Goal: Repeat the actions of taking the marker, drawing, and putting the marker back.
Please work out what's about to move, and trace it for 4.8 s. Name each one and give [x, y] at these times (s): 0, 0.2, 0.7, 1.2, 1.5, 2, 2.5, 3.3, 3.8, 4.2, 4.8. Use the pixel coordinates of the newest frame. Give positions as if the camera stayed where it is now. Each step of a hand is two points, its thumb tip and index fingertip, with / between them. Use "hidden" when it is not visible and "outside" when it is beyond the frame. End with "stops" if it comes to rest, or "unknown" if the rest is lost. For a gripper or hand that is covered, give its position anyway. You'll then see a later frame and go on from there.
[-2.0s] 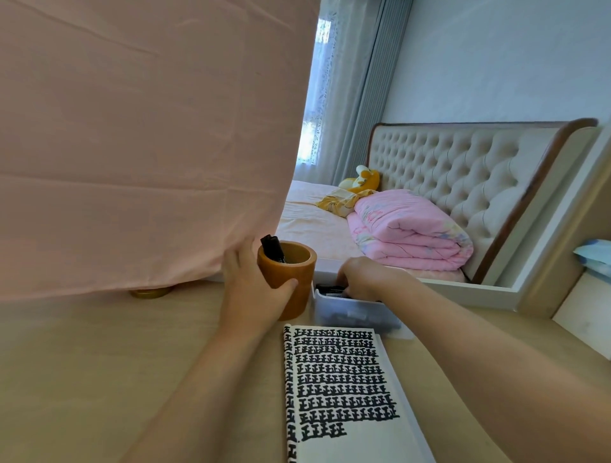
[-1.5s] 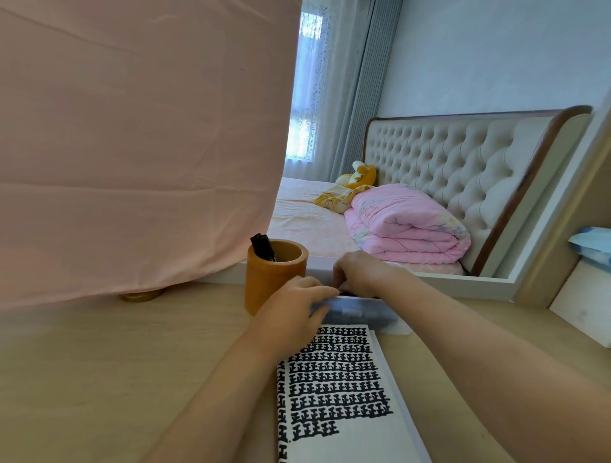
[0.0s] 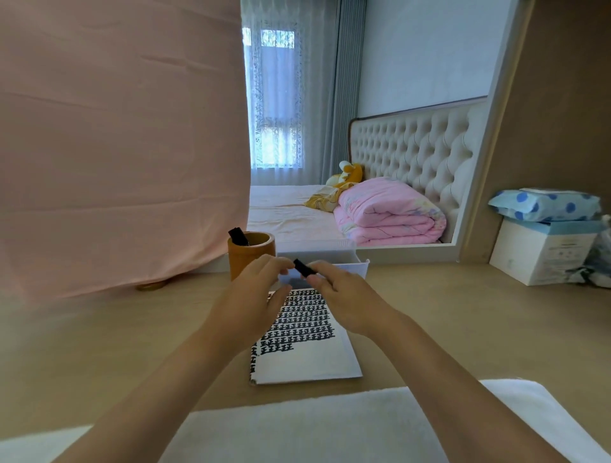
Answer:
black marker: [310, 273] [300, 304] [292, 317] [285, 315] [304, 309] [306, 294] [326, 311] [327, 326] stops
black marker cap: [300, 265] [292, 301] [280, 317] [274, 315] [236, 315] [244, 325] [239, 327] [231, 330] stops
left hand: [291, 286]/[296, 264] [285, 315]/[297, 290] [280, 313]/[289, 306] [271, 314]/[276, 318] [242, 313]/[250, 313] [250, 324]/[251, 320] [280, 347]/[288, 346] [283, 366]/[294, 353] stops
right hand: [310, 273]/[299, 271] [299, 301]/[293, 305] [293, 316]/[284, 308] [286, 316]/[276, 307] [304, 308]/[299, 301] [313, 302]/[295, 297] [311, 313]/[298, 308] [297, 333]/[306, 337] [298, 340]/[307, 342] [300, 335]/[308, 339] [297, 341]/[306, 343]

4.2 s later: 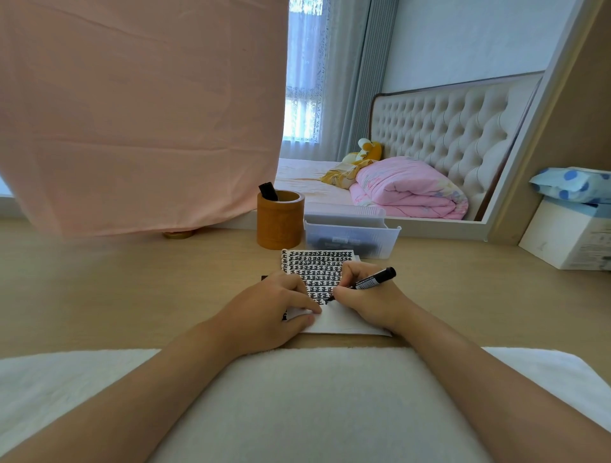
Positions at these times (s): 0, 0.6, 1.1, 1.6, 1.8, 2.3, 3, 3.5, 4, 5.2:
black marker: [364, 284] [364, 285] [364, 272] [350, 266] [333, 261] [319, 275] [304, 272] [305, 241] [316, 171] hidden
black marker cap: [264, 278] [264, 278] [268, 281] [271, 283] [275, 272] [287, 276] [291, 272] [287, 231] [320, 144] hidden
left hand: [317, 315]/[326, 306] [317, 316]/[326, 306] [305, 287]/[315, 276] [274, 279]/[277, 272] [279, 272]/[284, 263] [292, 276]/[298, 263] [288, 271]/[296, 269] [296, 238]/[301, 227] [263, 184]/[264, 171] [288, 203]/[284, 178]
right hand: [332, 290]/[342, 293] [329, 295]/[341, 297] [335, 273]/[333, 268] [349, 250]/[325, 250] [332, 264]/[329, 251] [326, 275]/[318, 265] [306, 269]/[297, 262] [310, 243]/[299, 239] [314, 166]/[313, 162] [344, 222]/[336, 228]

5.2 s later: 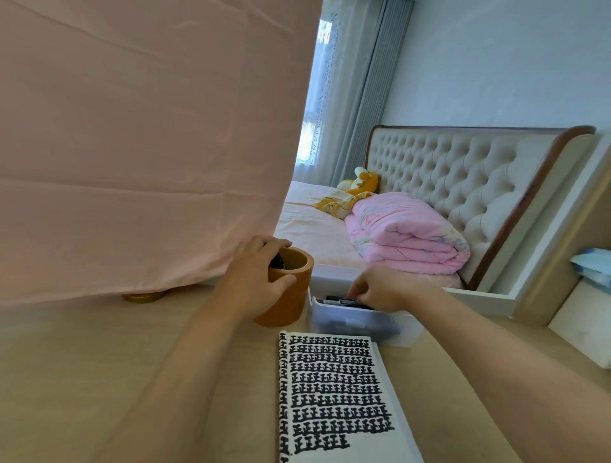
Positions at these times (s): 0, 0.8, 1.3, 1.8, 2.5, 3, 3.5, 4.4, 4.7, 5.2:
black marker: [349, 302] [364, 284] [404, 292] [374, 366] [353, 404] [371, 392] [380, 387] [413, 401] [412, 415] [414, 429]
black marker cap: hidden [387, 289] [432, 276] [365, 363] [346, 409] [296, 385] [259, 384] [269, 401] stops
left hand: [294, 273]/[292, 238] [350, 288]/[357, 264] [396, 316]/[395, 300] [346, 360]/[359, 332] [342, 411]/[349, 392] [302, 379]/[308, 365] [265, 375]/[270, 362] outside outside outside
right hand: [359, 295]/[348, 299] [365, 292]/[354, 282] [403, 285]/[397, 279] [371, 367]/[348, 345] [356, 405]/[339, 390] [375, 391]/[369, 408] [379, 391]/[365, 369] [389, 395]/[377, 390] [369, 410]/[378, 419] [362, 430]/[380, 446]

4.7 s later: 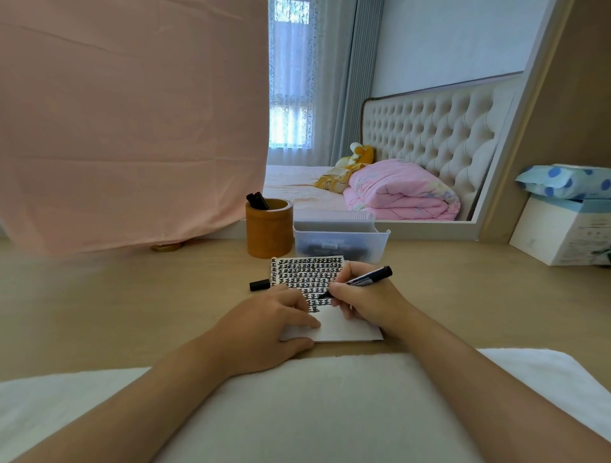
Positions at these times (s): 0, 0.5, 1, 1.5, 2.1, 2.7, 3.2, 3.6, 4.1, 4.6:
black marker: [358, 282] [358, 288] [358, 290] [358, 290] [359, 290] [343, 272] [329, 263] [318, 277] [310, 285] [299, 282]
black marker cap: [260, 285] [260, 285] [260, 285] [260, 285] [260, 285] [264, 284] [259, 278] [274, 279] [285, 286] [284, 281]
left hand: [318, 338]/[327, 316] [317, 340]/[327, 317] [317, 340]/[326, 317] [317, 340]/[326, 317] [318, 339]/[327, 316] [262, 277]/[270, 257] [259, 278]/[269, 269] [273, 279]/[283, 267] [279, 282]/[294, 276] [282, 283]/[292, 274]
right hand: [329, 284]/[335, 287] [324, 296]/[334, 299] [323, 300]/[335, 302] [325, 301]/[337, 303] [327, 304]/[337, 305] [328, 271]/[311, 261] [324, 270]/[323, 258] [317, 281]/[312, 268] [307, 290]/[301, 269] [299, 283]/[289, 279]

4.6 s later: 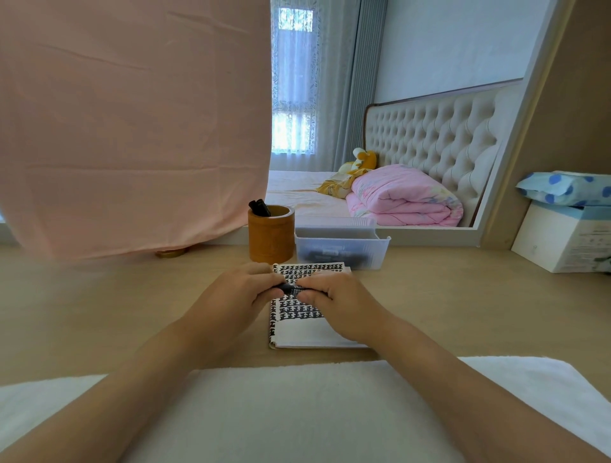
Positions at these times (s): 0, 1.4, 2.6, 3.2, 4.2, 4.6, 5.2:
black marker: [299, 289] [280, 194] hidden hidden hidden hidden hidden
black marker cap: [284, 287] [280, 178] hidden hidden hidden hidden hidden
black marker: hidden hidden [330, 243] [334, 217] [330, 253] [319, 289] [315, 289]
black marker cap: hidden hidden hidden hidden [315, 245] [309, 287] [304, 289]
left hand: [282, 289]/[292, 281] [256, 206]/[259, 188] [320, 231]/[327, 220] [319, 228]/[325, 212] [313, 255]/[324, 235] [309, 288]/[315, 282] [303, 286]/[309, 287]
right hand: [299, 290]/[289, 286] [278, 196]/[277, 190] [341, 242]/[333, 247] [343, 215]/[335, 215] [324, 259]/[318, 265] [318, 290]/[312, 293] [313, 289]/[310, 296]

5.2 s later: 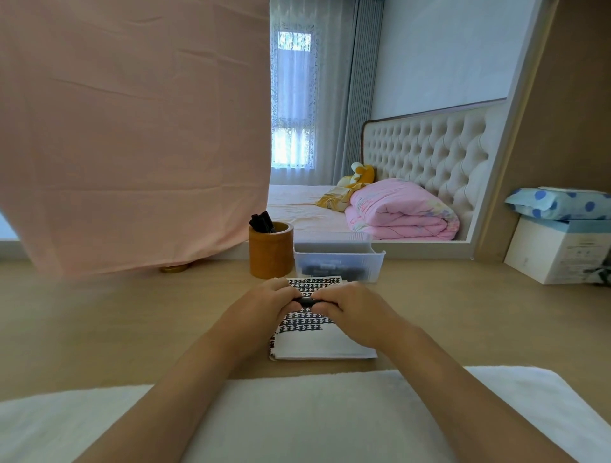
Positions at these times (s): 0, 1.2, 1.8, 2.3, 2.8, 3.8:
black marker: [313, 302] [333, 291] [359, 291] [359, 306] [356, 310] [357, 311]
black marker cap: [303, 302] [263, 308] stops
left hand: [301, 299]/[307, 300] [265, 306]/[268, 302] [321, 344]/[329, 330] [321, 352]/[329, 334] stops
right hand: [311, 302]/[308, 309] [333, 292]/[322, 269] [338, 287]/[333, 291] [329, 313]/[337, 317] [327, 319]/[338, 321] [325, 321]/[336, 323]

